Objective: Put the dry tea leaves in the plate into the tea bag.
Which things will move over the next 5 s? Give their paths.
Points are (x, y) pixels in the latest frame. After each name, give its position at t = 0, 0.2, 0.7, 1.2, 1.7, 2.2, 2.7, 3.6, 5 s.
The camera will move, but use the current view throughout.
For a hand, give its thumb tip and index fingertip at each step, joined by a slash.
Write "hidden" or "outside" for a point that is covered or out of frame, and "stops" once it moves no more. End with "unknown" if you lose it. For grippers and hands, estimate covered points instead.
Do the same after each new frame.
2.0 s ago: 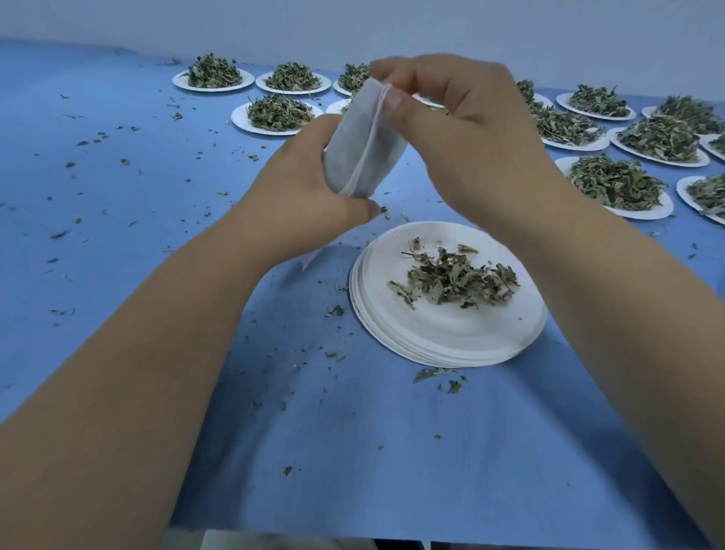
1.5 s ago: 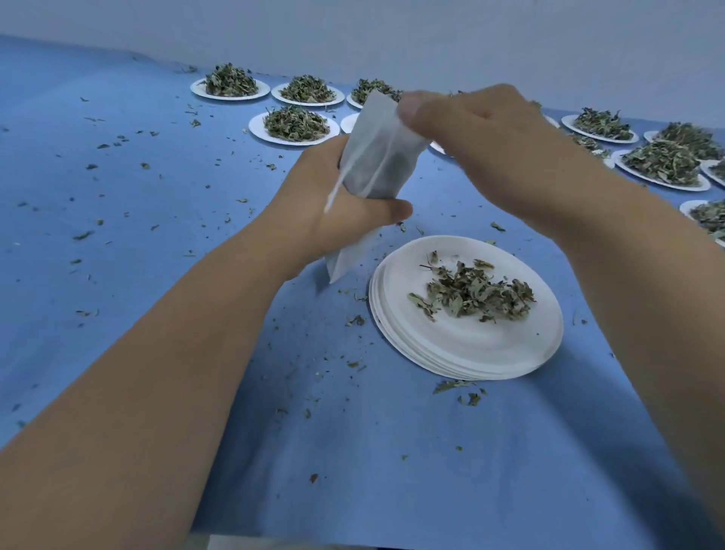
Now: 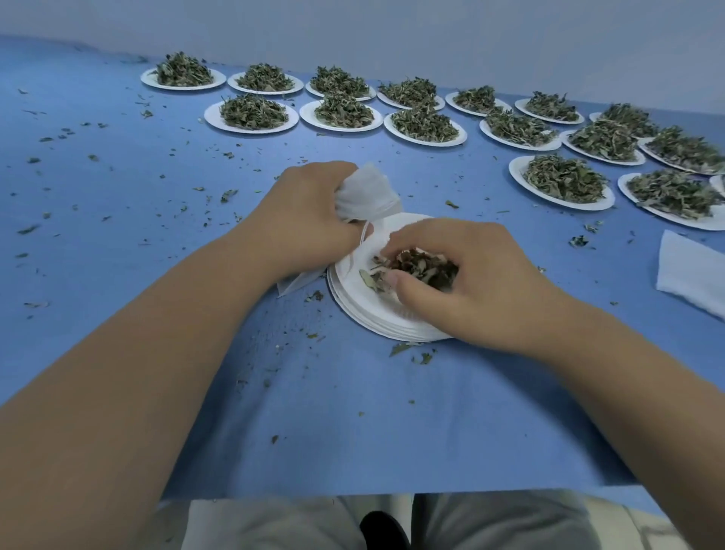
white drawstring tea bag: (356, 206) (355, 208) (358, 208) (356, 205) (366, 183) (355, 173) (347, 157) (338, 158) (382, 217)
pile of dry tea leaves: (417, 270) (401, 277) (411, 299) (455, 267) (440, 124) (398, 136) (385, 119) (369, 144) hidden
left hand: (370, 216)/(351, 201) (361, 217)/(347, 210) (363, 218)/(349, 202) (366, 215)/(350, 196) (370, 198)/(375, 155) (376, 178)/(369, 146) (373, 153)/(366, 163) (364, 162)/(358, 164) (391, 237)/(399, 201)
right hand: (391, 272)/(378, 247) (373, 294)/(358, 239) (383, 307)/(372, 281) (417, 247)/(440, 294) (443, 93)/(448, 89) (410, 99)/(389, 58) (398, 69)/(337, 101) (397, 116)/(358, 138) (441, 301)/(427, 268)

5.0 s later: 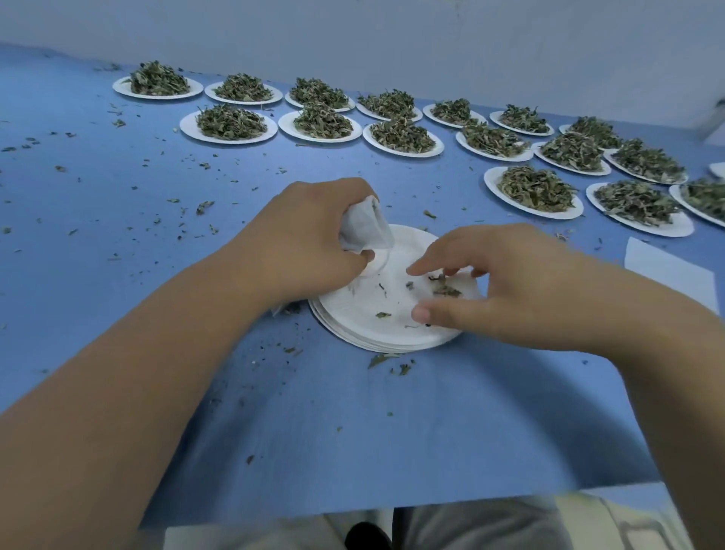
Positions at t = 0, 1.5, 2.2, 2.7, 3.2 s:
white drawstring tea bag: (360, 229) (343, 204) (353, 218) (351, 214) (336, 204)
left hand: (369, 248)/(376, 213) (363, 219)/(348, 204) (360, 232)/(371, 209) (365, 228)/(368, 204) (344, 218)/(350, 200)
right hand: (418, 313)/(405, 280) (365, 190)/(359, 185) (421, 289)/(397, 269) (392, 186)/(414, 148) (352, 183)/(345, 183)

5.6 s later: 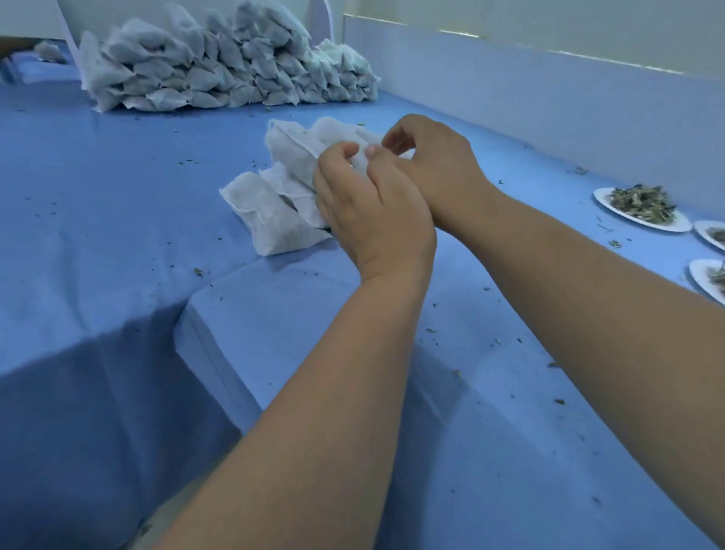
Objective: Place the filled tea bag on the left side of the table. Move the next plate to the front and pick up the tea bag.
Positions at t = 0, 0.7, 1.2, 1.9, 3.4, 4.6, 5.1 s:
white drawstring tea bag: (308, 153) (359, 168) (359, 168) (359, 168) hidden hidden hidden
white paper plate: (718, 281) (718, 281) (718, 281) outside outside outside outside
pile of dry tea leaves: (719, 277) (719, 277) (719, 277) outside outside outside outside
left hand: (364, 161)/(352, 151) (656, 278)/(658, 261) (713, 327)/(708, 311) (713, 329)/(713, 316) outside unknown
right hand: (371, 147)/(384, 146) (705, 308)/(708, 295) outside outside unknown

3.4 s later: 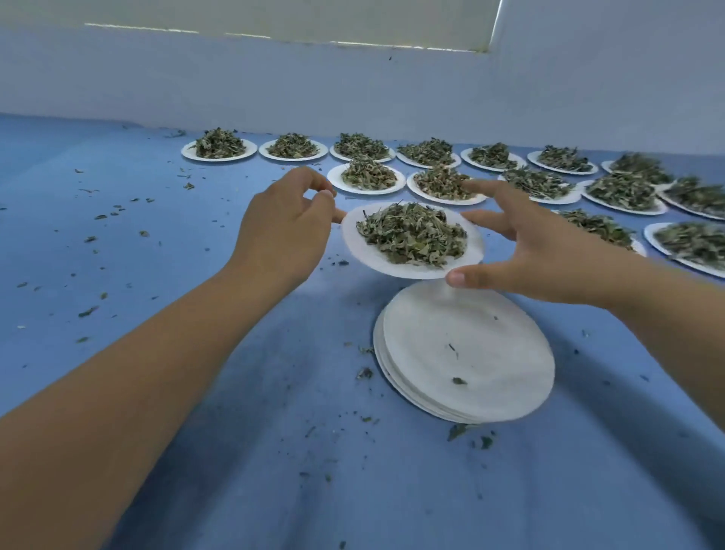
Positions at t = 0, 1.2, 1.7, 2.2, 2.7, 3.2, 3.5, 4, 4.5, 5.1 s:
white paper plate: (412, 240) (465, 348) stops
pile of dry tea leaves: (411, 234) (457, 335) (457, 335) (457, 335) (457, 335) (457, 335) (457, 335) (457, 335) (457, 335) (454, 325)
white drawstring tea bag: hidden outside outside (693, 305) (700, 234) (482, 184) (386, 223) (278, 215) (266, 231) (400, 277)
left hand: (319, 191)/(333, 194) outside/(717, 332) (712, 273)/(711, 295) (646, 277)/(644, 267) outside (484, 206)/(486, 160) (374, 240)/(380, 212) (288, 260)/(297, 122) (304, 238)/(265, 155) (386, 301)/(400, 266)
right hand: (450, 276)/(457, 175) outside (708, 299)/(720, 282) outside (684, 275)/(670, 260) (496, 192)/(498, 206) (430, 245)/(394, 248) (316, 191)/(299, 212) (286, 235)/(280, 242) (459, 370)/(433, 306)

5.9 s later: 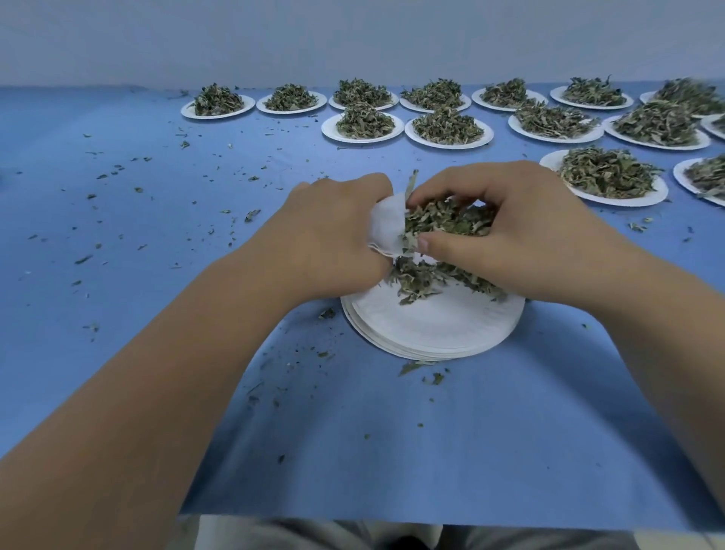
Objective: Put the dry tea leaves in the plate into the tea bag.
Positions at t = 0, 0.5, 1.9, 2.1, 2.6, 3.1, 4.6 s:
pile of dry tea leaves: (444, 232) (445, 218) (441, 224) (443, 233) (436, 277) stops
white drawstring tea bag: (387, 225) (398, 220) (411, 189) (415, 182) (401, 186) (398, 190) (387, 201)
left hand: (383, 250)/(380, 222) (406, 238)/(384, 222) (410, 214)/(392, 207) (407, 217)/(390, 208) (385, 204)/(378, 192) (392, 206)/(385, 203) (366, 207)/(376, 184)
right hand: (418, 242)/(407, 211) (415, 224)/(429, 198) (409, 207)/(427, 188) (423, 207)/(433, 189) (394, 199)/(429, 175) (415, 203)/(402, 203) (410, 206)/(361, 172)

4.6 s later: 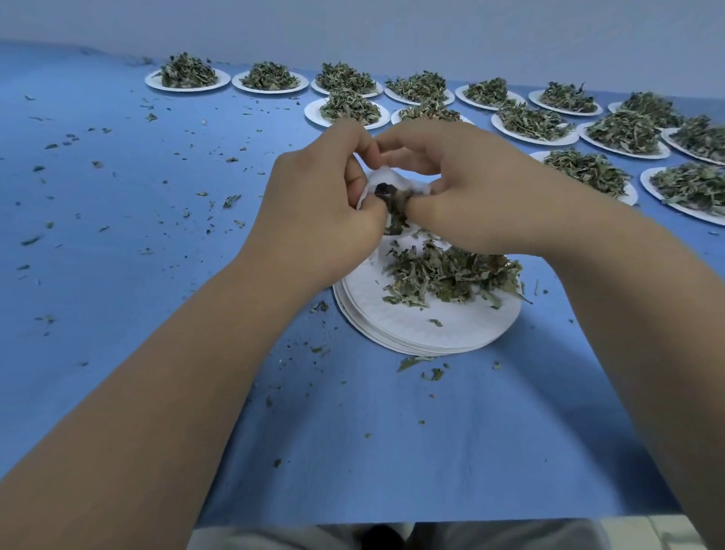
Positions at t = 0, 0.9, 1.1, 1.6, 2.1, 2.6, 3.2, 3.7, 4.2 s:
pile of dry tea leaves: (449, 273) (449, 273) (449, 273) (432, 265) (403, 281) (411, 284) (457, 311) (468, 148) (378, 149)
white drawstring tea bag: (387, 191) (371, 187) (367, 171) (371, 189) (366, 190) (356, 186) (360, 189) (382, 192) (360, 181)
left hand: (365, 195)/(377, 171) (414, 262)/(404, 112) (413, 231)/(384, 97) (368, 217)/(349, 183) (364, 218)/(348, 187) (358, 213)/(340, 191) (361, 212)/(344, 198) (378, 216)/(351, 204) (373, 201)/(333, 194)
right hand: (411, 196)/(361, 158) (380, 173)/(378, 158) (373, 159)/(375, 141) (402, 270)/(411, 212) (369, 300)/(379, 257) (374, 278)/(374, 278) (401, 280)/(445, 315) (496, 64)/(477, 116) (402, 108)/(380, 111)

